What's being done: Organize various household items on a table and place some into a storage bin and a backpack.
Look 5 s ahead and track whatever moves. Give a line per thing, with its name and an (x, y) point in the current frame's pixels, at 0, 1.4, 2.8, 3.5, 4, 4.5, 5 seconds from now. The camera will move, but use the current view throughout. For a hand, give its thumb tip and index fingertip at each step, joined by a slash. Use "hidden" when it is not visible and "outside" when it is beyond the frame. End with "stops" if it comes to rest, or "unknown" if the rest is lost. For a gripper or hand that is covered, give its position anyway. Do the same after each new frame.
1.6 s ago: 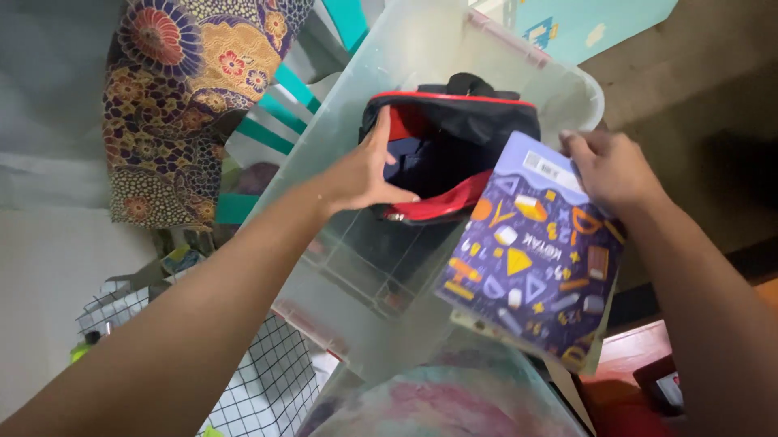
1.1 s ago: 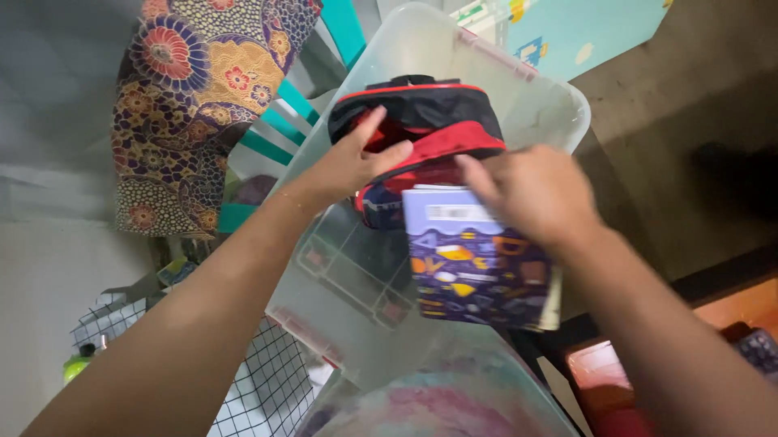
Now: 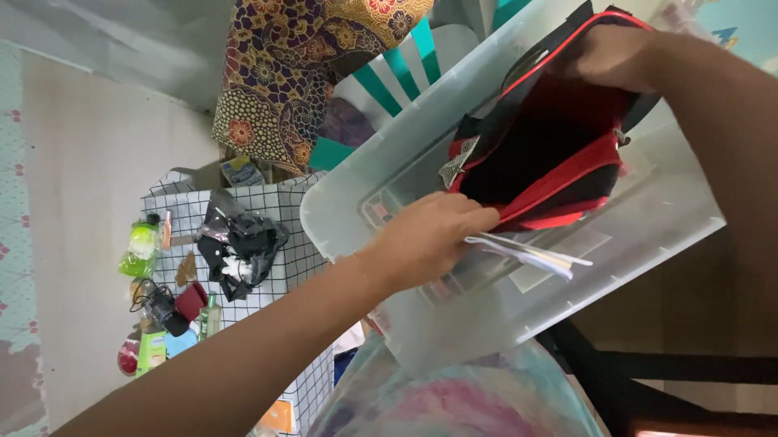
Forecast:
stack of notebooks with purple cover: (517, 251) (510, 219) (496, 170) (610, 6) (623, 333) (609, 333) outside
folded clothes bundle with navy shorts: hidden hidden outside (506, 248) (559, 229) (563, 238) (504, 213)
left hand: (471, 244)/(481, 229) (481, 211)/(501, 197) (474, 147)/(456, 133) (463, 125)/(514, 124) (536, 198)/(545, 159) (551, 225)/(562, 179) (485, 220)/(526, 75)
right hand: (562, 75)/(559, 66) (504, 181)/(501, 163) outside (527, 205)/(578, 119) (575, 170)/(616, 156) (575, 188)/(585, 159) outside

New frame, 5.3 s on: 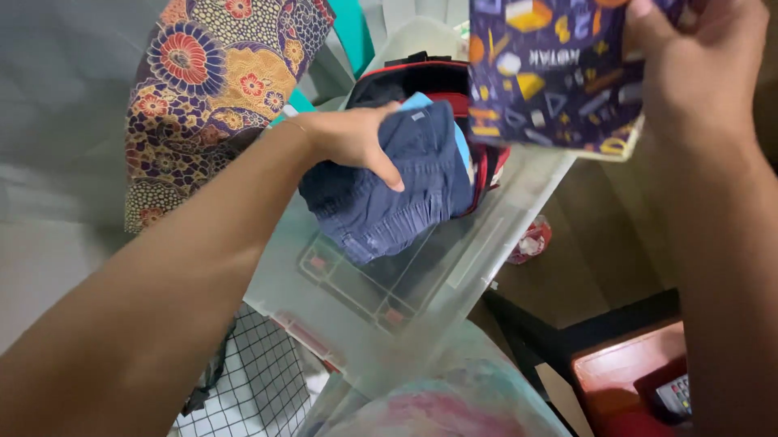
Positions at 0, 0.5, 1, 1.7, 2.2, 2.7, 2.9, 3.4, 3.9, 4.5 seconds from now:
black and red backpack: (432, 103) (438, 203) (399, 182) (437, 162) (441, 164) (452, 166) (435, 164) (456, 156) (403, 96) (403, 96)
stack of notebooks with purple cover: (559, 63) (446, 111) (491, 149) (458, 118) (495, 170) hidden hidden hidden hidden hidden
folded clothes bundle with navy shorts: (389, 182) (429, 253) (419, 253) (415, 262) (414, 260) (424, 253) (419, 253) (407, 232) (576, 323) outside
left hand: (392, 189)/(387, 103) (413, 267)/(424, 201) (397, 279)/(411, 208) (401, 279)/(419, 217) (394, 279)/(414, 214) (399, 270)/(426, 205) (407, 273)/(421, 204) (417, 241)/(381, 173) (557, 310)/(568, 269) outside
right hand: (631, 26)/outside (491, 89)/(501, 42) (519, 59)/(497, 66) (464, 89)/(452, 105) (516, 185)/(503, 179) (460, 175)/(460, 178) (445, 168)/(454, 172) (489, 197)/(491, 161) (767, 372)/(606, 301) outside

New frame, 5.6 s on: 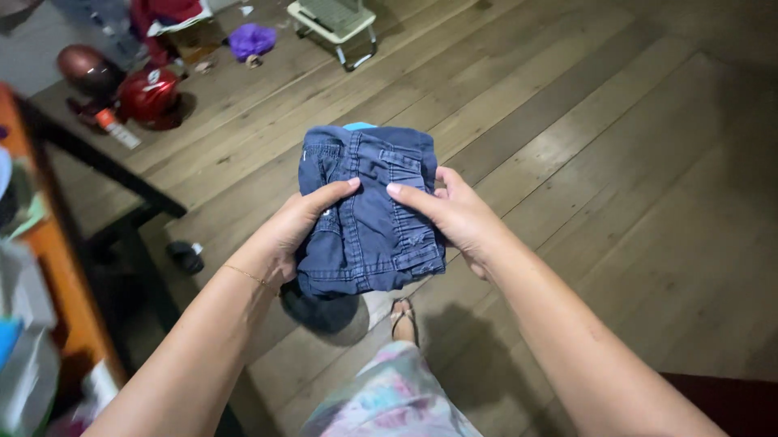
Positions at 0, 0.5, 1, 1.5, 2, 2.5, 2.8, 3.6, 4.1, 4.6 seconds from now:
folded clothes bundle with navy shorts: (368, 209) (371, 135) (388, 111) (383, 102) (389, 80) (387, 88) (372, 60) (340, 77) (357, 94) (373, 121)
left hand: (354, 181)/(371, 191) (359, 104)/(373, 126) (377, 80)/(386, 104) (375, 70)/(389, 92) (380, 43)/(394, 68) (377, 52)/(389, 75) (359, 30)/(376, 49) (309, 53)/(335, 75) (328, 77)/(349, 99) (342, 109)/(356, 124)
right hand: (394, 189)/(412, 176) (393, 114)/(413, 113) (409, 84)/(422, 93) (406, 76)/(415, 82) (413, 57)/(422, 66) (410, 64)/(411, 76) (391, 28)/(399, 49) (353, 58)/(353, 61) (368, 75)/(370, 78) (385, 109)/(389, 115)

